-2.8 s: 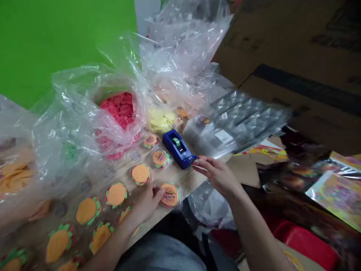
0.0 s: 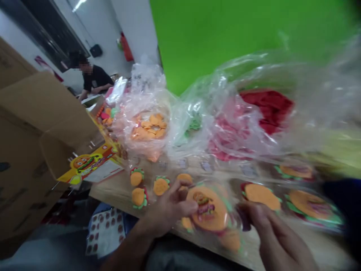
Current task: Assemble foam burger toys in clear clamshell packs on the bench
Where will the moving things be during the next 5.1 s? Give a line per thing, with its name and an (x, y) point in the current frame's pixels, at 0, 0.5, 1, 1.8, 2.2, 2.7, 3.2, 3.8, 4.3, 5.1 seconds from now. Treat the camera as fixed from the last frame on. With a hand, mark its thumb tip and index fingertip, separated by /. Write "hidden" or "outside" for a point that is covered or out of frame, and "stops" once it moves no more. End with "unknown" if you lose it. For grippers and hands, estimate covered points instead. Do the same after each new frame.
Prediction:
foam burger in clear clamshell: (209, 209) (90, 146) hidden hidden hidden hidden hidden hidden hidden hidden
foam burger in clear clamshell: (261, 197) (261, 197) (261, 197) (262, 208) (316, 222) (309, 239) (291, 263) outside outside outside
left hand: (194, 202)/(189, 187) (88, 143)/(91, 143) (187, 174)/(187, 171) (262, 166)/(259, 166) (339, 208)/outside outside/(352, 266) (251, 220)/(257, 221) outside (255, 267)/outside outside

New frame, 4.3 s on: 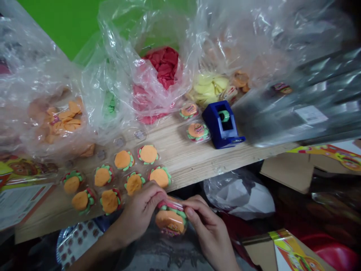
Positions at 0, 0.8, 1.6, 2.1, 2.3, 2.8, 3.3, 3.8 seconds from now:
foam burger in clear clamshell: (171, 218) (170, 228) (175, 229) (176, 228) (180, 241) (184, 234) (177, 232) (179, 232)
left hand: (163, 194)/(168, 206) (157, 211)/(162, 215) (172, 211)/(181, 215) (170, 210)/(174, 215) (175, 217)/(179, 222) (176, 208)/(175, 212) (168, 214)/(170, 216) (171, 208)/(174, 216)
right hand: (186, 209)/(179, 210) (184, 224)/(183, 226) (184, 215)/(180, 217) (187, 217)/(183, 219) (183, 222)/(182, 231) (190, 211)/(190, 220) (188, 220)/(181, 220) (188, 217)/(183, 220)

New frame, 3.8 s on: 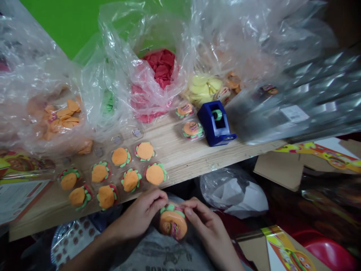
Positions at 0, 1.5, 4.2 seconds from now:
foam burger in clear clamshell: (173, 222) (158, 148) (164, 139)
foam burger in clear clamshell: (192, 129) (192, 129) (194, 112)
left hand: (165, 200)/(168, 209) (163, 135)/(164, 136) (199, 97)/(196, 99)
right hand: (182, 208)/(177, 212) (249, 132)/(237, 140) (229, 142)/(225, 150)

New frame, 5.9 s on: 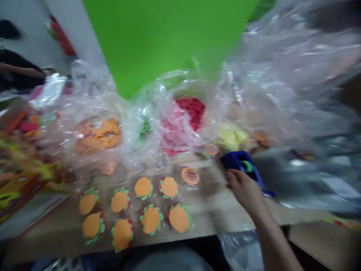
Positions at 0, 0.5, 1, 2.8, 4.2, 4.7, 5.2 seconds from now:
foam burger in clear clamshell: (210, 151) (219, 149) (228, 152) (65, 213) (146, 193) hidden hidden
right hand: (227, 173)/(224, 173) (283, 188)/(270, 187) (290, 201)/(276, 204) (110, 206)/(109, 210) (269, 188)/(270, 195) (272, 202)/(270, 210) (258, 246)/(265, 270)

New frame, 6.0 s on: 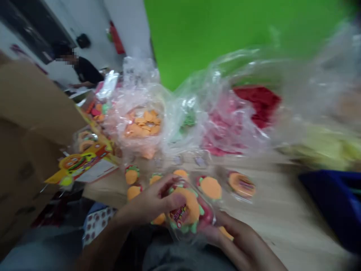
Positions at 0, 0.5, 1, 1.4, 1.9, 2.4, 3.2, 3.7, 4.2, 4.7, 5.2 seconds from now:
foam burger in clear clamshell: (241, 184) (241, 184) (240, 182) (252, 181) (288, 183) stops
foam burger in clear clamshell: (187, 211) (49, 157) hidden hidden hidden hidden hidden hidden hidden hidden hidden
foam burger in clear clamshell: (226, 232) (226, 232) (226, 232) (226, 232) (227, 222) (263, 253) (277, 237) (289, 235) (272, 225) (278, 237) (286, 245)
left hand: (185, 196)/(186, 186) (52, 150)/(53, 148) unknown

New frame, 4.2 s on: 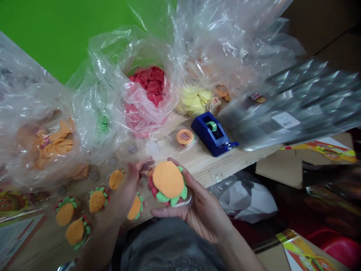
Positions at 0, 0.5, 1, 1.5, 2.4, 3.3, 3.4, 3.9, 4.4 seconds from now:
foam burger in clear clamshell: (168, 181) (168, 190) (171, 193) (173, 202) (171, 248) (175, 244) (177, 241) (185, 198) (183, 164)
right hand: (182, 171)/(168, 161) (185, 186)/(171, 168) (197, 176)/(175, 163) (191, 184)/(176, 171) (188, 263)/(183, 255) (184, 235)/(178, 233) (184, 232)/(179, 233) (194, 201)/(193, 202) (164, 186)/(162, 181)

